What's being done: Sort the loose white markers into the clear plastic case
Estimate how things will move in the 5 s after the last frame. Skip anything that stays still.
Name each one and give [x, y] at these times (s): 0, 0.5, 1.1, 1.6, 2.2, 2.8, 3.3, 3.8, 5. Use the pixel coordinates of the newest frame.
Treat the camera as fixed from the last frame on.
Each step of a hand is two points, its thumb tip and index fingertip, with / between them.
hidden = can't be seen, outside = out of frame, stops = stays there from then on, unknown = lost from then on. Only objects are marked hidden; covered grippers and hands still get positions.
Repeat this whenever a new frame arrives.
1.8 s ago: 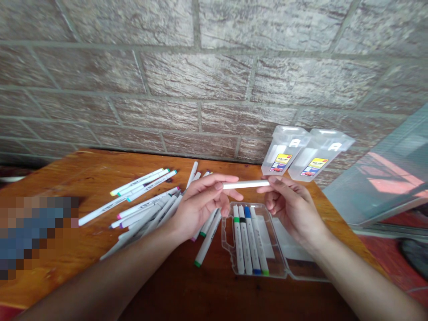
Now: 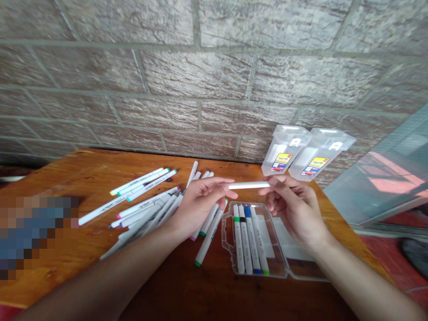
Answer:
white marker with green end: [247, 185] [250, 189] [251, 200] [254, 201] [250, 196] [249, 193] [245, 189] stops
left hand: [231, 185]/[235, 182] [237, 188]/[237, 186] [244, 202]/[242, 199] [241, 205]/[245, 201] [236, 191]/[239, 194] [232, 186]/[235, 189] [227, 184]/[230, 187] stops
right hand: [270, 179]/[266, 184] [258, 190]/[258, 186] [245, 206]/[252, 202] [245, 206]/[253, 202] [249, 199]/[253, 199] [253, 195]/[254, 191] [263, 187]/[258, 186] [269, 186]/[259, 180] [271, 186]/[260, 182]

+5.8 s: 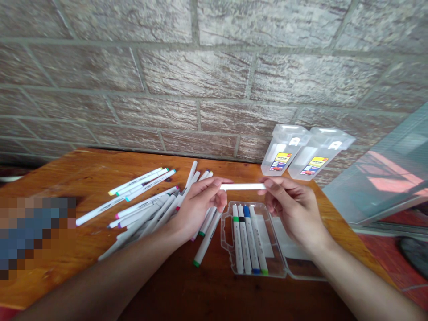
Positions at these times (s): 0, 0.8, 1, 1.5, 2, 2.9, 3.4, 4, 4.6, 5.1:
white marker with green end: [245, 186] [247, 186] [248, 187] [248, 187] [247, 187] [248, 188] [248, 188] [246, 188] [249, 199] [252, 203]
left hand: [223, 180]/[232, 184] [229, 187]/[242, 179] [233, 191]/[244, 180] [235, 191]/[243, 180] [230, 182]/[238, 182] [236, 189]/[239, 185] [235, 190]/[239, 184] [236, 189]/[236, 185] [240, 198]/[239, 196] [242, 204]/[247, 204]
right hand: [266, 181]/[261, 187] [267, 178]/[262, 179] [266, 179]/[263, 180] [266, 178]/[263, 180] [271, 176]/[267, 182] [271, 178]/[267, 186] [269, 177]/[266, 183] [268, 179]/[265, 188] [246, 202]/[249, 198] [241, 210]/[246, 207]

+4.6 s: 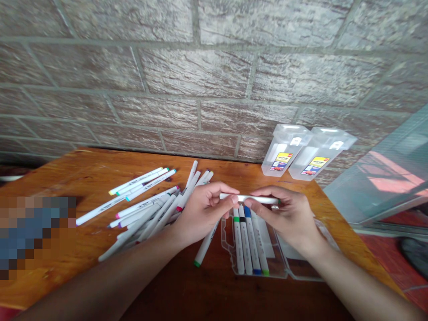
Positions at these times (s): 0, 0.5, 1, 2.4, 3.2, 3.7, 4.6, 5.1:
white marker with green end: [249, 199] [253, 204] [251, 202] [244, 190] [244, 187] [244, 186] [245, 185] [246, 182]
left hand: [241, 199]/[240, 196] [243, 204]/[248, 204] [241, 202]/[245, 200] [228, 184]/[230, 184] [224, 181]/[226, 181] [223, 180]/[228, 180] [226, 181]/[234, 181] [224, 181]/[235, 175]
right hand: [247, 202]/[249, 198] [242, 210]/[247, 207] [244, 208]/[247, 208] [256, 194]/[257, 193] [267, 188]/[260, 180] [270, 186]/[261, 179] [268, 181]/[261, 179] [269, 176]/[264, 178]

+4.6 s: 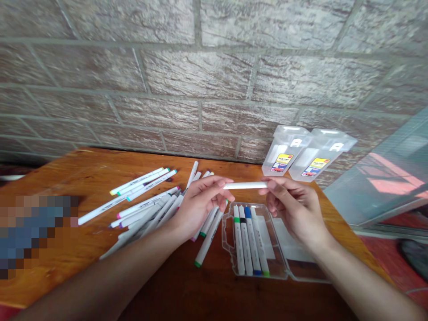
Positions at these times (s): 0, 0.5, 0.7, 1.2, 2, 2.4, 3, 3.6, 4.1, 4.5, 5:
white marker with green end: [246, 185] [247, 183] [249, 183] [250, 183] [249, 185] [248, 189] [252, 201] stops
left hand: [227, 182]/[235, 181] [226, 182]/[237, 175] [228, 185]/[239, 177] [231, 184]/[240, 177] [233, 185]/[235, 183] [234, 186]/[235, 186] [243, 201]/[239, 199] [244, 206]/[244, 206] [242, 206]/[244, 207] [242, 206]/[243, 206] [243, 204]/[240, 205]
right hand: [270, 182]/[262, 180] [270, 177]/[265, 178] [271, 176]/[265, 178] [271, 177]/[266, 178] [272, 178]/[267, 184] [265, 184]/[263, 188] [248, 203]/[253, 201] [245, 207]/[252, 206] [243, 208]/[251, 208] [244, 210]/[250, 210] [245, 207]/[248, 207]

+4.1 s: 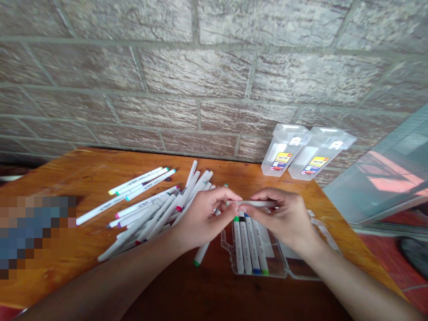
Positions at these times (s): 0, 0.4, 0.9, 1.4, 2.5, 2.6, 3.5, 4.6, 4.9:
white marker with green end: [251, 203] [251, 202] [251, 201] [249, 198] [246, 189] [246, 189] [245, 187] [247, 184] [247, 184]
left hand: [241, 205]/[242, 206] [241, 204]/[241, 205] [241, 203]/[239, 204] [238, 196]/[235, 196] [231, 185]/[229, 189] [231, 185]/[229, 188] [229, 183]/[228, 188] [226, 182]/[230, 183] [226, 183]/[235, 181]
right hand: [242, 207]/[249, 207] [243, 208]/[249, 209] [243, 206]/[246, 206] [246, 201]/[246, 199] [256, 190]/[255, 188] [258, 188]/[256, 188] [270, 185]/[258, 181] [270, 179]/[265, 179] [269, 178]/[266, 179]

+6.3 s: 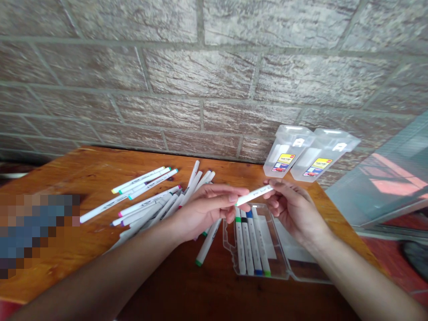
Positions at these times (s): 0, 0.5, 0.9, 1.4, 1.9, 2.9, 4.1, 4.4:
white marker with green end: [254, 194] [251, 190] [252, 188] [251, 190] [252, 189] [253, 204] [249, 200] [246, 196]
left hand: [239, 199]/[247, 193] [237, 193]/[242, 185] [239, 193]/[241, 184] [235, 190]/[240, 190] [240, 192]/[239, 187] [245, 207]/[246, 204] [242, 196]/[238, 198] [239, 191]/[236, 195]
right hand: [269, 182]/[264, 181] [270, 180]/[267, 180] [274, 179]/[272, 182] [275, 180]/[270, 184] [272, 180]/[268, 185] [245, 213]/[247, 210] [248, 203]/[246, 200] [251, 199]/[250, 197]

